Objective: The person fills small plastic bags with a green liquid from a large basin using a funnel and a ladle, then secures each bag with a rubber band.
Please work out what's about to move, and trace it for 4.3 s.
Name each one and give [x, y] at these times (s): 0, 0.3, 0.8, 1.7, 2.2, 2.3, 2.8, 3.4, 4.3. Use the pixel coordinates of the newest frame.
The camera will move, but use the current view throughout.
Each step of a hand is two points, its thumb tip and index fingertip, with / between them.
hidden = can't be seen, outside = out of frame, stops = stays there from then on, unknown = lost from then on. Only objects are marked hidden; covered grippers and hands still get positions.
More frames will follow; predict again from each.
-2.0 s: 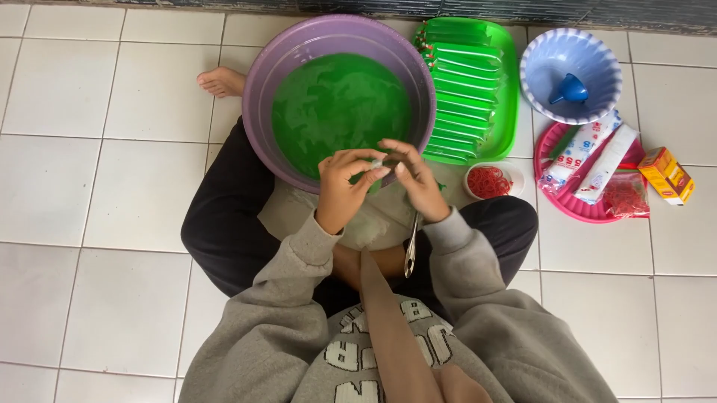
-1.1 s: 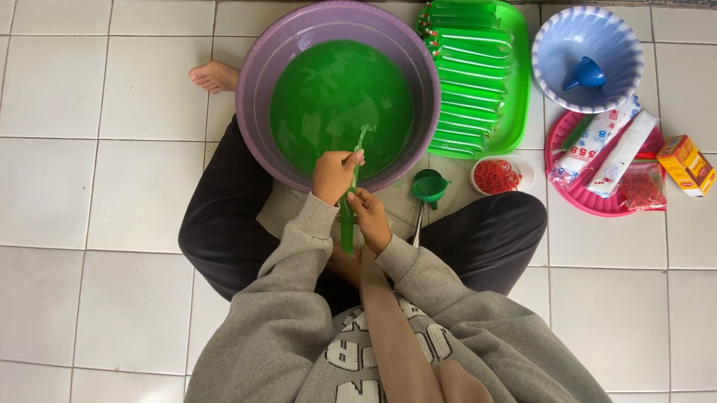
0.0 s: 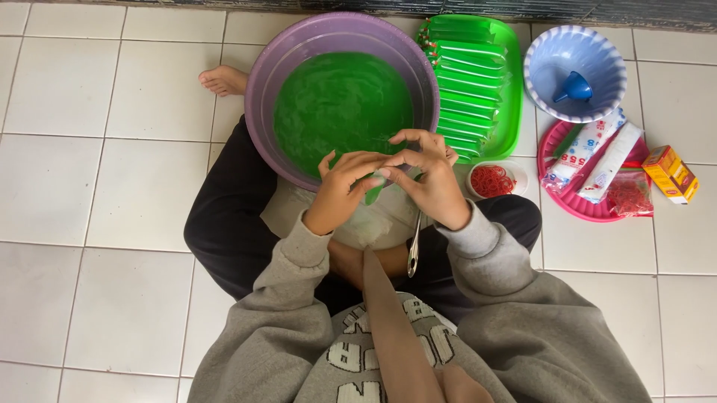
plastic tube bag of green liquid: [374, 188] [380, 187] [386, 196] [385, 201] [386, 203] [384, 201] [382, 200] [382, 204] [432, 192]
left hand: [383, 176]/[389, 165] [385, 175]/[389, 173] [401, 176]/[396, 187] [385, 168]/[382, 186] [386, 170]/[383, 190] [384, 172]/[382, 191] [382, 171]/[376, 195] [385, 163]/[386, 186] [445, 159]/[436, 170]
right hand: [383, 170]/[383, 168] [379, 170]/[381, 170] [421, 159]/[402, 150] [403, 195]/[379, 179] [397, 204]/[380, 183] [374, 204]/[381, 187] [370, 199]/[372, 194] [392, 194]/[373, 190] [473, 182]/[474, 178]

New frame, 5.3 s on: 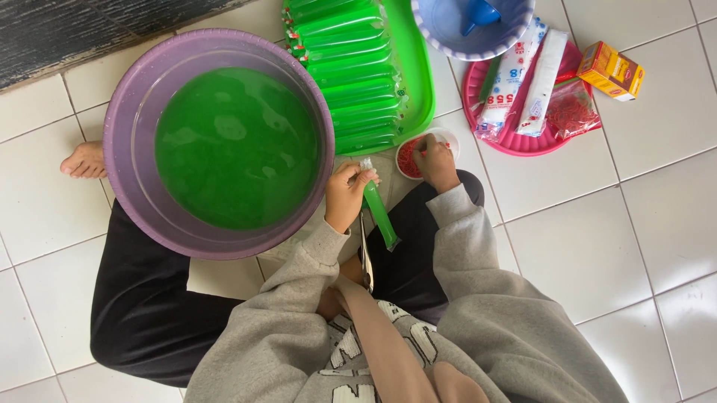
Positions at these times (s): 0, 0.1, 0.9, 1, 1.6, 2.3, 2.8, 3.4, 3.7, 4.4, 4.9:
plastic tube bag of green liquid: [378, 209] [377, 210] [316, 281] [303, 311] [296, 263] [322, 290] [327, 289] [239, 268] [302, 318] [290, 328] [288, 319]
red rubber band: hidden hidden [332, 233] [307, 235] [266, 250] [307, 242] [301, 291] [262, 263] [267, 266] [279, 274] [287, 269]
left hand: [371, 167]/[366, 180] [372, 167]/[368, 180] [323, 255]/[327, 259] [306, 287]/[315, 281] [256, 244]/[273, 234] [280, 275]/[283, 271] [290, 286]/[303, 281] [240, 257]/[245, 254] [278, 299]/[277, 294] [251, 284]/[270, 286] [272, 288]/[283, 291]
right hand: [416, 152]/[420, 148] [417, 152]/[421, 144] [334, 220]/[330, 224] [326, 207]/[318, 211] [289, 254]/[284, 258] [341, 214]/[345, 224] [297, 314]/[304, 321] [296, 262]/[300, 275] [274, 281]/[277, 293] [316, 252]/[323, 255] [305, 238]/[303, 247]

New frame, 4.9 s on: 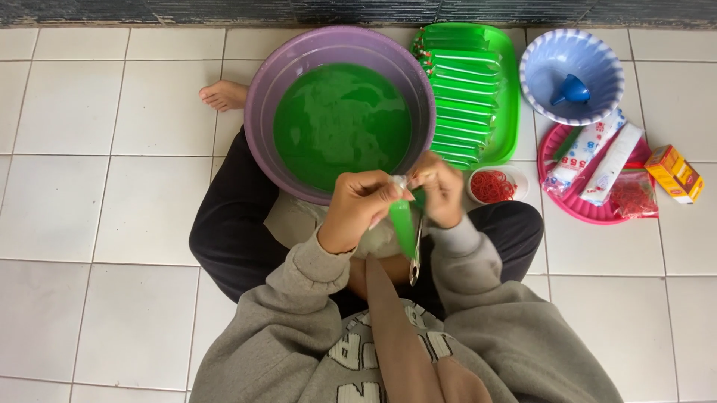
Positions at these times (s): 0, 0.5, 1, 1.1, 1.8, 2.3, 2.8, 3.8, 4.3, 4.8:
plastic tube bag of green liquid: [402, 221] [402, 194] [382, 205] [383, 206] [409, 194] [403, 192] [383, 207] [393, 169] [389, 174] [385, 174]
red rubber band: [408, 187] [401, 188] [395, 189] [395, 189] [410, 195] hidden hidden [416, 168] [392, 172] [389, 170]
left hand: [404, 186]/[405, 197] [405, 180]/[404, 182] [383, 160]/[388, 166] [377, 157]/[385, 167] [418, 182]/[411, 187] [406, 182]/[394, 187] [403, 202]/[399, 195] [390, 178]/[409, 186] [384, 176]/[370, 163] [378, 176]/[369, 165]
right hand: [428, 170]/[414, 184] [385, 204]/[378, 202] [406, 208]/[396, 218] [417, 210]/[403, 217] [405, 201]/[398, 194] [395, 197]/[402, 199] [394, 192]/[388, 187] [410, 166]/[423, 152] [389, 169]/[406, 152] [397, 168]/[390, 159]

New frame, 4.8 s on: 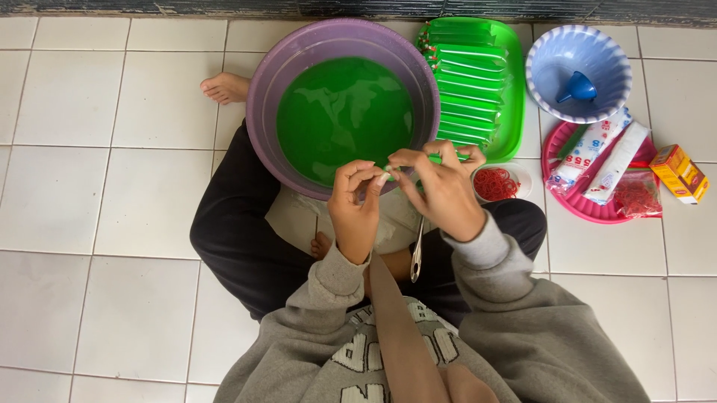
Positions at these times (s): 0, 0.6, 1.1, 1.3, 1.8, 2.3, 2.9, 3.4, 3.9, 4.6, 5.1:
plastic tube bag of green liquid: [388, 174] [373, 178] [401, 204] [394, 193] [384, 192] [386, 184] [389, 186] [382, 180] [426, 193] [476, 69] [469, 65]
red rubber band: [392, 169] [383, 174] [396, 192] [398, 187] [387, 179] [388, 178] [392, 183] [382, 178] [407, 187] [441, 65] hidden
left hand: [381, 174]/[371, 164] [363, 164]/[370, 173] [390, 182]/[388, 186] [386, 182]/[383, 185] [374, 180]/[371, 180] [381, 182]/[372, 181] [393, 184]/[372, 171] [378, 181]/[357, 173] [403, 188]/[397, 181] [443, 65]/[440, 62] [428, 46]/[431, 46]
right hand: [399, 167]/[393, 159] [403, 180]/[391, 177] [414, 187]/[417, 186] [410, 175]/[399, 161] [402, 181]/[405, 135] [399, 180]/[383, 151] [404, 183]/[379, 156] [418, 160]/[410, 148] [451, 194]/[441, 196] [517, 66]/[523, 66] [517, 56]/[510, 63]

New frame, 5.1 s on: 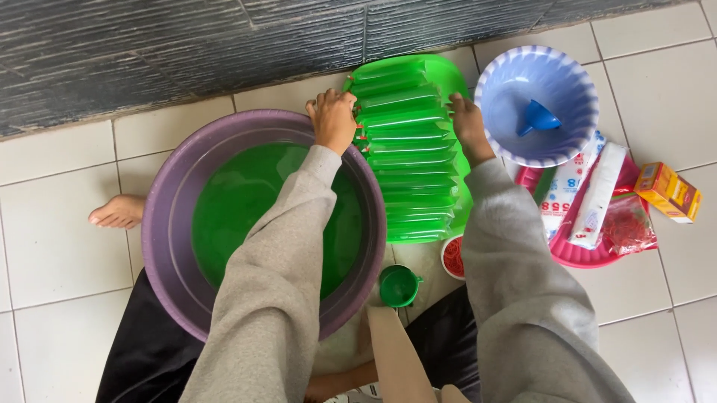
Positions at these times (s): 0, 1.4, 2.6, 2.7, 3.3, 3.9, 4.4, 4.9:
empty clear plastic bag: hidden [329, 317] [335, 320] [336, 318] [334, 320] [304, 332] outside [351, 351]
left hand: [350, 107]/[353, 106] [316, 315]/[315, 307] [331, 320]/[330, 314] [330, 318]/[329, 313] [325, 311]/[326, 309] [270, 326]/[264, 324] outside [350, 378]/[360, 352]
right hand: [455, 91]/[449, 95] [332, 316]/[336, 304] [338, 313]/[339, 299] [340, 311]/[339, 299] [335, 320]/[335, 314] [356, 304]/[358, 300] [347, 320]/[322, 334] [366, 362]/[355, 344]

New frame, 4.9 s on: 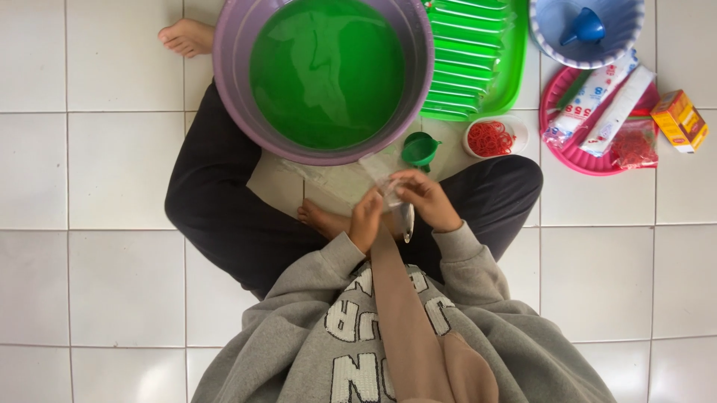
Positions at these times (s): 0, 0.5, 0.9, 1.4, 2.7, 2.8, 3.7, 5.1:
empty clear plastic bag: [383, 182] [381, 174] [375, 161] [368, 168] [356, 197] stops
green plastic funnel: [419, 149] [422, 154] [427, 125] [398, 132] [354, 164] [351, 160] [356, 168] [355, 161]
metal ladle: [409, 218] [409, 218] [409, 218] [409, 218] [409, 218] [409, 218] [310, 62] [310, 110]
left hand: [383, 194]/[389, 188] [373, 166]/[378, 168] [368, 153]/[372, 152] [365, 156]/[369, 155] [354, 168]/[321, 144] [353, 168]/[321, 142] [354, 177]/[345, 154] [359, 178]/[342, 146]
right hand: [395, 191]/[390, 173] [420, 174]/[426, 165] [448, 149]/[449, 147] [423, 156]/[424, 155] [405, 187]/[425, 186] [403, 197]/[421, 194] [383, 117]/[376, 113] [364, 121]/[355, 118]

